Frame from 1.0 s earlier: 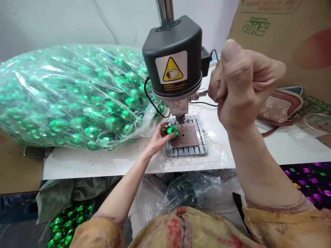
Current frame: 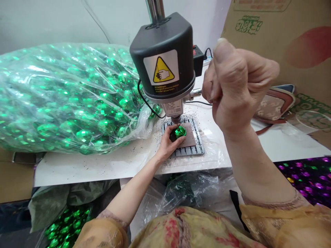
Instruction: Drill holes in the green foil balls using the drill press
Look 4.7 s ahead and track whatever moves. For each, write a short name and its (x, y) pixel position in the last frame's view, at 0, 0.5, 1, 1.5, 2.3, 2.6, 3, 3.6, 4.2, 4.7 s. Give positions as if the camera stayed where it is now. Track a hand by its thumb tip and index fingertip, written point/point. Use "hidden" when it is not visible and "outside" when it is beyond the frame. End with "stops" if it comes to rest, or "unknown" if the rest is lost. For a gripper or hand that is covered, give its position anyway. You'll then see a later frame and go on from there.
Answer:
drill press feed lever: (199, 93) (197, 97) (199, 100) (201, 101) (196, 93) (198, 93) (200, 93) (200, 94) (202, 94) (198, 95)
green foil ball: hidden hidden hidden hidden hidden hidden (153, 119) (170, 129) (179, 131) (179, 132)
right hand: (216, 42)/(218, 97) (219, 90)/(223, 120) (213, 110)/(220, 129) (211, 107)/(216, 129) (218, 31)/(217, 87) (220, 39)/(215, 89) (220, 40)/(218, 93) (222, 40)/(221, 94) unknown

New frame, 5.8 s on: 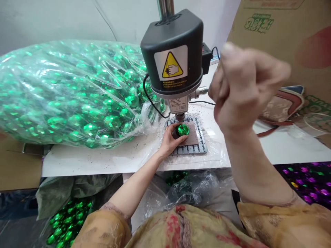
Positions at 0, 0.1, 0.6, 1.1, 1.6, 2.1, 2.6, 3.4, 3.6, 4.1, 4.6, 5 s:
drill press feed lever: (205, 91) (205, 89) (206, 98) (205, 93) (205, 91) stops
green foil ball: (183, 130) (182, 132) (183, 131) (183, 130) (180, 180) hidden hidden hidden hidden hidden hidden hidden
green foil ball: hidden hidden hidden hidden hidden hidden hidden hidden hidden (167, 129) (178, 126) (181, 129)
left hand: (187, 137)/(180, 125) (187, 137)/(180, 125) (187, 137)/(181, 125) (188, 135)/(181, 125) (180, 186)/(184, 181) (203, 194)/(197, 197) (149, 116)/(151, 115) (148, 123)/(148, 123) (146, 122)/(148, 119) (162, 123)/(163, 122) (181, 130)/(175, 121) (183, 136)/(178, 124)
right hand: (223, 57)/(224, 100) outside/(224, 73) (212, 111)/(224, 128) (217, 78)/(224, 110) (221, 25)/(232, 69) (221, 25)/(229, 71) (221, 27)/(228, 74) (222, 27)/(227, 74) (222, 27)/(227, 76) (222, 27)/(230, 73) (222, 26)/(232, 74) (227, 21)/(234, 76)

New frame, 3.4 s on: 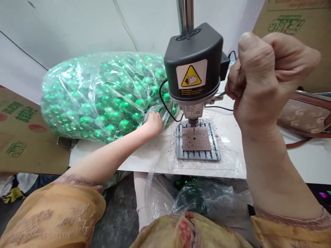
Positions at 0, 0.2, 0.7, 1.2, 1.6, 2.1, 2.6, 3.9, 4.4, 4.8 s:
green foil ball: hidden hidden (180, 131) (190, 129) (193, 132) (195, 134) (196, 135) (196, 134) (191, 184) hidden
left hand: (161, 124)/(161, 124) (159, 124)/(161, 121) (175, 125)/(176, 124) (193, 133)/(188, 124) (195, 139)/(191, 127) (199, 141)/(192, 129) (200, 142)/(193, 129) (201, 141)/(193, 128) (186, 195)/(194, 194) (163, 123)/(168, 121)
right hand: (244, 38)/(248, 80) (244, 37)/(248, 82) (245, 37)/(251, 80) (245, 38)/(253, 81) (250, 36)/(255, 83) (261, 37)/(252, 82) (243, 83)/(248, 120) (239, 89)/(246, 120) (251, 44)/(248, 87) (250, 45)/(242, 92)

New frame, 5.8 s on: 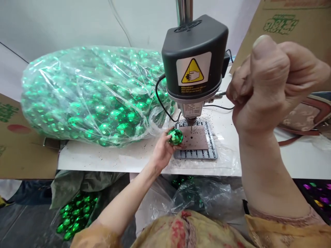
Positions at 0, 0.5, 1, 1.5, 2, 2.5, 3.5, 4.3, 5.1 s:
drill press feed lever: (223, 94) (224, 93) (226, 94) (227, 95) (224, 98) (224, 101) (224, 93) stops
green foil ball: (176, 137) (185, 129) (191, 131) (193, 134) (193, 134) (193, 134) (190, 181) hidden hidden
green foil ball: hidden hidden hidden hidden hidden hidden hidden (162, 114) (184, 132)
left hand: (171, 133)/(172, 129) (186, 130)/(177, 125) (194, 137)/(187, 126) (198, 140)/(190, 129) (197, 140)/(190, 129) (197, 140)/(190, 129) (188, 184)/(190, 172) (161, 118)/(162, 109) (188, 137)/(184, 125)
right hand: (264, 39)/(248, 92) (266, 41)/(249, 94) (263, 45)/(255, 96) (273, 30)/(255, 95) (256, 92)/(250, 125) (237, 110)/(244, 131) (259, 42)/(246, 93) (260, 47)/(247, 97) (260, 48)/(251, 99)

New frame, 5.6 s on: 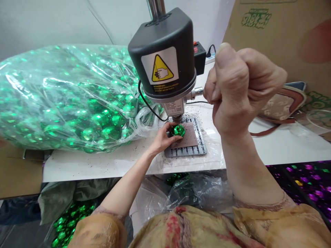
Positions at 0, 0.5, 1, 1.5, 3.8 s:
right hand: (222, 45)/(227, 97) (223, 45)/(227, 96) (221, 75)/(223, 115) (213, 101)/(227, 124) (219, 53)/(219, 100)

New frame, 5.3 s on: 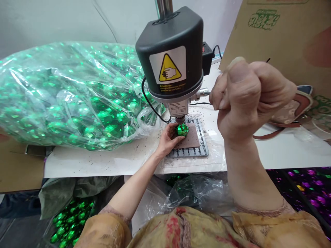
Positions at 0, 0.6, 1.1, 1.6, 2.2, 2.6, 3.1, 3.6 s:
green foil ball: (182, 130) (184, 133) (184, 132) (184, 133) (183, 133) (177, 183) hidden hidden
left hand: (185, 137)/(178, 125) (189, 138)/(180, 128) (189, 139)/(180, 128) (189, 138)/(180, 128) (189, 138)/(179, 129) (183, 198)/(184, 187) (149, 116)/(151, 113) unknown
right hand: (234, 64)/(231, 105) (228, 58)/(230, 104) (230, 84)/(231, 120) (220, 108)/(232, 128) (225, 69)/(229, 111) (231, 38)/(229, 92) (232, 42)/(227, 93) (232, 44)/(228, 95)

